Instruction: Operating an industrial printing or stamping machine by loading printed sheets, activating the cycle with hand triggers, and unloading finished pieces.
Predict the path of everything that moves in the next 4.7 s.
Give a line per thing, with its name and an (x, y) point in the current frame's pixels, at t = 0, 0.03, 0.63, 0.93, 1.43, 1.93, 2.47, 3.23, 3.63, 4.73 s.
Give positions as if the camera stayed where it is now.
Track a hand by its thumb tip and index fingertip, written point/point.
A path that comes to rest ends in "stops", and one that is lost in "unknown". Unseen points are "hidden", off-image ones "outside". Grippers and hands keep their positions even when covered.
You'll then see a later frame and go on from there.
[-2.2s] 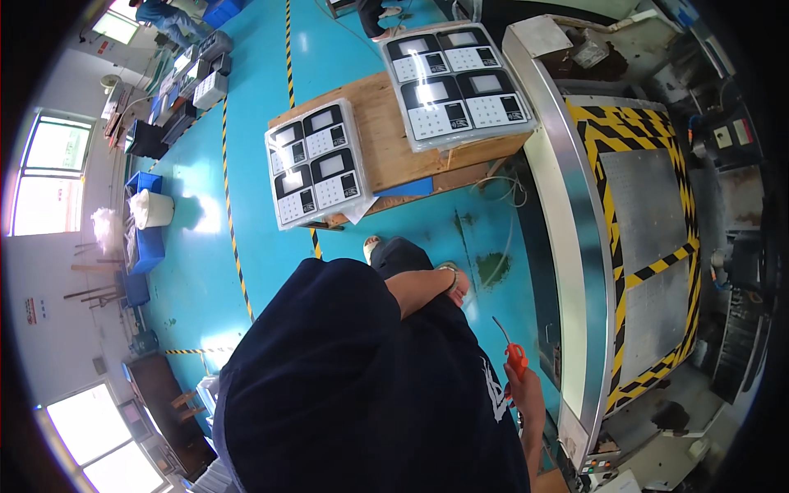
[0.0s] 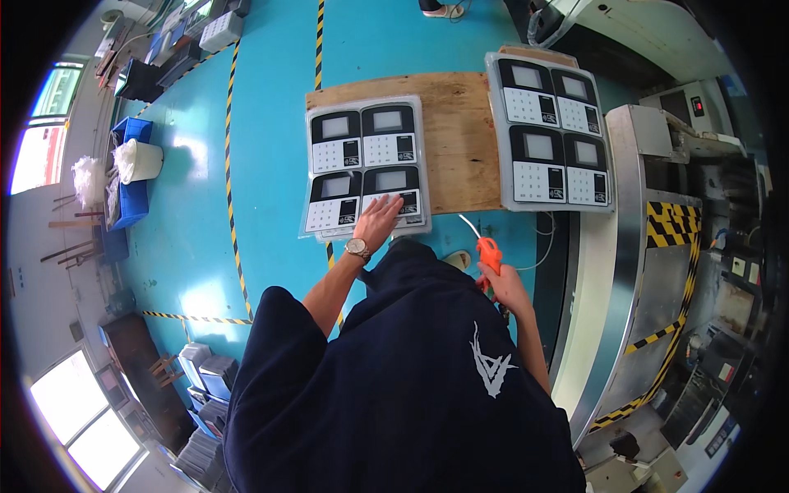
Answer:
orange air blow gun: (489, 255) (487, 256) (488, 247) (457, 244) (433, 213) (424, 215) (461, 224) (437, 183) (427, 172) (473, 158)
printed sheet of four keypad panels: (362, 169) (362, 168) (353, 155) (343, 145) (323, 138) (294, 162) (348, 157) (366, 168) stops
left hand: (393, 217)/(400, 198) (393, 217)/(400, 198) (363, 201)/(374, 177) (345, 194)/(353, 167) (330, 186)/(331, 162) (292, 190)/(292, 183) (378, 209)/(382, 182) (396, 242)/(404, 203) (396, 240)/(405, 202) (382, 229)/(395, 204)
right hand: (480, 263)/(482, 279) (478, 265)/(481, 281) (488, 247)/(490, 272) (451, 255)/(464, 259) (428, 216)/(442, 227) (421, 215)/(439, 225) (452, 236)/(466, 251) (429, 191)/(446, 208) (419, 177)/(435, 191) (459, 163)/(467, 187)

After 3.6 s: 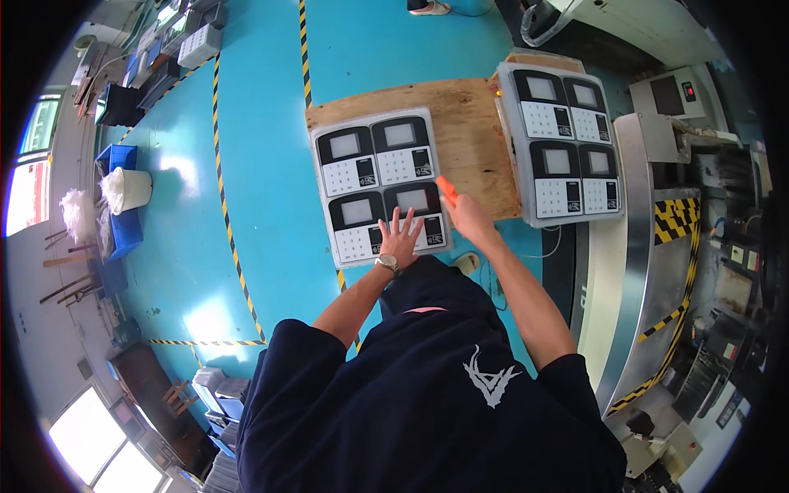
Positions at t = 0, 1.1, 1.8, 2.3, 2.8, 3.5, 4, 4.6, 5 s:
orange air blow gun: (448, 191) (494, 175) (463, 185) (480, 188) (454, 212) (406, 195) (583, 230) (592, 212) (614, 185)
printed sheet of four keypad panels: (380, 187) (377, 189) (354, 147) (374, 179) stops
left hand: (415, 257)/(421, 219) (406, 253)/(418, 226) (347, 219)/(359, 189) (399, 245)/(405, 224) unknown
right hand: (441, 198)/(455, 210) (481, 183)/(488, 205) (455, 187)/(455, 213) (469, 197)/(478, 217) (447, 222)/(458, 236) (400, 204)/(420, 221) (568, 235)/(567, 249) (589, 217)/(581, 232) (612, 191)/(604, 210)

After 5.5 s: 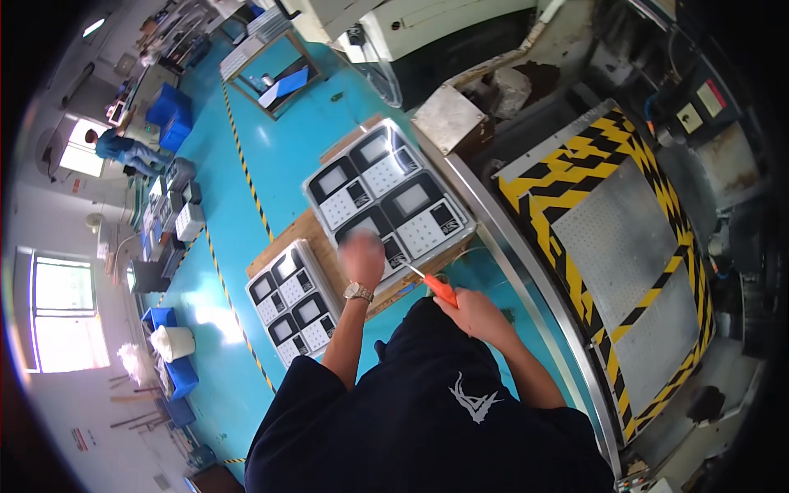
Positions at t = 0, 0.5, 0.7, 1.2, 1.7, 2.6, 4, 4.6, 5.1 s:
orange air blow gun: (441, 291) (481, 299) (567, 298) (572, 303) (576, 313) (611, 408) (634, 215) (655, 265) (596, 334)
left hand: (379, 243)/(373, 233) (422, 209)/(430, 216) (430, 190)/(431, 213) (543, 220)/(545, 218) (549, 238)/(565, 238) (549, 240)/(556, 237) (556, 236)/(557, 224) stops
right hand: (437, 299)/(455, 307) (475, 309)/(493, 316) (556, 305)/(551, 326) (565, 302)/(555, 332) (568, 315)/(566, 339) (607, 407)/(596, 424) (631, 209)/(616, 231) (650, 266)/(647, 284) (588, 340)/(590, 353)

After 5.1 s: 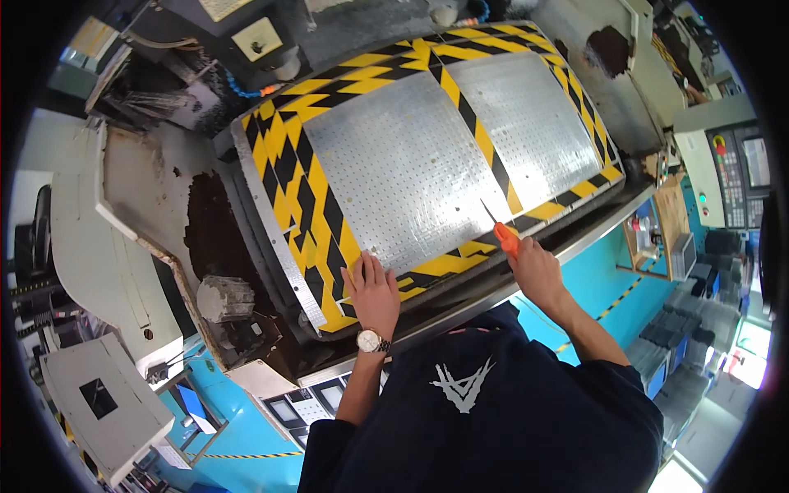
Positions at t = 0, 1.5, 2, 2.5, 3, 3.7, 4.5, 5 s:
orange air blow gun: (507, 239) (484, 299) (427, 208) (459, 142) (497, 112) (580, 125) (540, 164) (484, 134)
left hand: (391, 273)/(375, 260) (345, 259)/(342, 239) (396, 208)/(376, 188) (396, 205)/(372, 189) (512, 158)/(498, 134) (508, 157)/(494, 135) (467, 167)/(459, 149) (455, 181)/(432, 162)
right hand: (510, 254)/(525, 252) (484, 312)/(498, 313) (430, 224)/(450, 220) (462, 152)/(477, 154) (502, 121)/(513, 125) (580, 135)/(587, 143) (532, 181)/(542, 191) (483, 144)/(494, 151)

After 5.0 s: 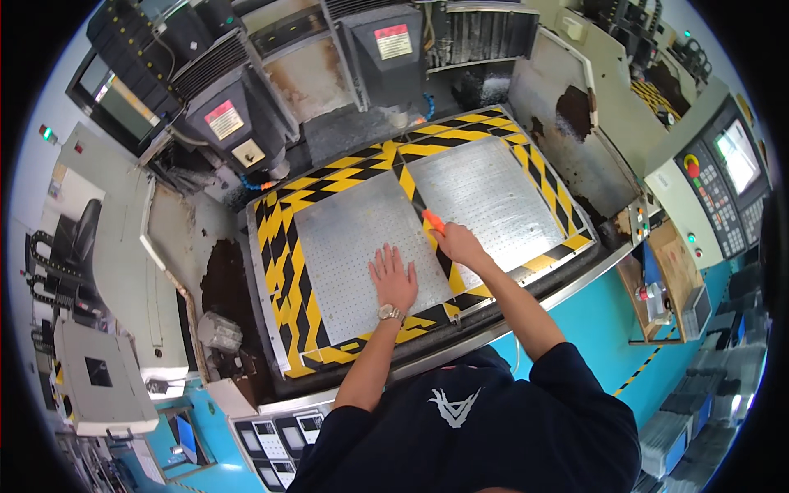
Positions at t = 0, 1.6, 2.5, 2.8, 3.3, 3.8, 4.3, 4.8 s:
orange air blow gun: (434, 222) (514, 322) (436, 260) (432, 192) (534, 165) (409, 267) (489, 242) (572, 284)
left hand: (412, 265)/(394, 249) (417, 274)/(407, 252) (358, 270)/(338, 263) (360, 271)/(338, 264) (357, 272)/(335, 264) (357, 271)/(334, 264) (333, 342)/(330, 330) (403, 328)/(402, 329)
right hand: (430, 231)/(447, 237) (510, 328)/(525, 346) (432, 273)/(457, 272) (428, 202)/(450, 203) (528, 173)/(542, 180) (409, 279)/(426, 277) (485, 260)/(500, 265) (564, 297)/(574, 310)

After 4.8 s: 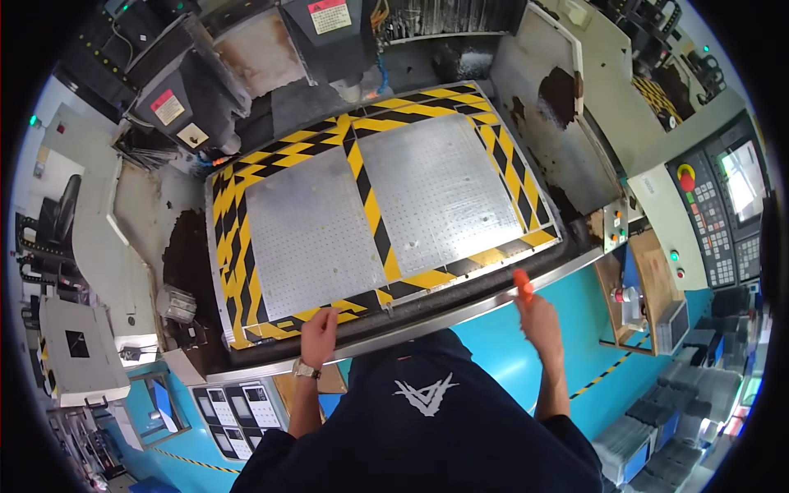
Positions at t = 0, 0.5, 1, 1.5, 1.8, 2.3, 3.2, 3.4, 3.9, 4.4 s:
orange air blow gun: (523, 286) (485, 179) (331, 283) (362, 379) (394, 419) (368, 407) (295, 404) (286, 402) (313, 394) (372, 342)
left hand: (335, 311)/(336, 311) (355, 325)/(358, 319) (332, 358)/(329, 349) (368, 388)/(358, 362) (380, 424)/(384, 421) (353, 413)/(359, 410) (250, 435)/(243, 434) (255, 419)/(243, 420) (251, 412)/(239, 412) (281, 381)/(251, 390)
right hand: (511, 299)/(522, 313) (474, 187)/(485, 210) (331, 298)/(358, 296) (385, 404)/(378, 383) (561, 352)/(543, 369) (471, 348)/(466, 340) (292, 417)/(308, 404) (284, 416)/(302, 406) (307, 408)/(326, 394) (370, 357)/(366, 345)

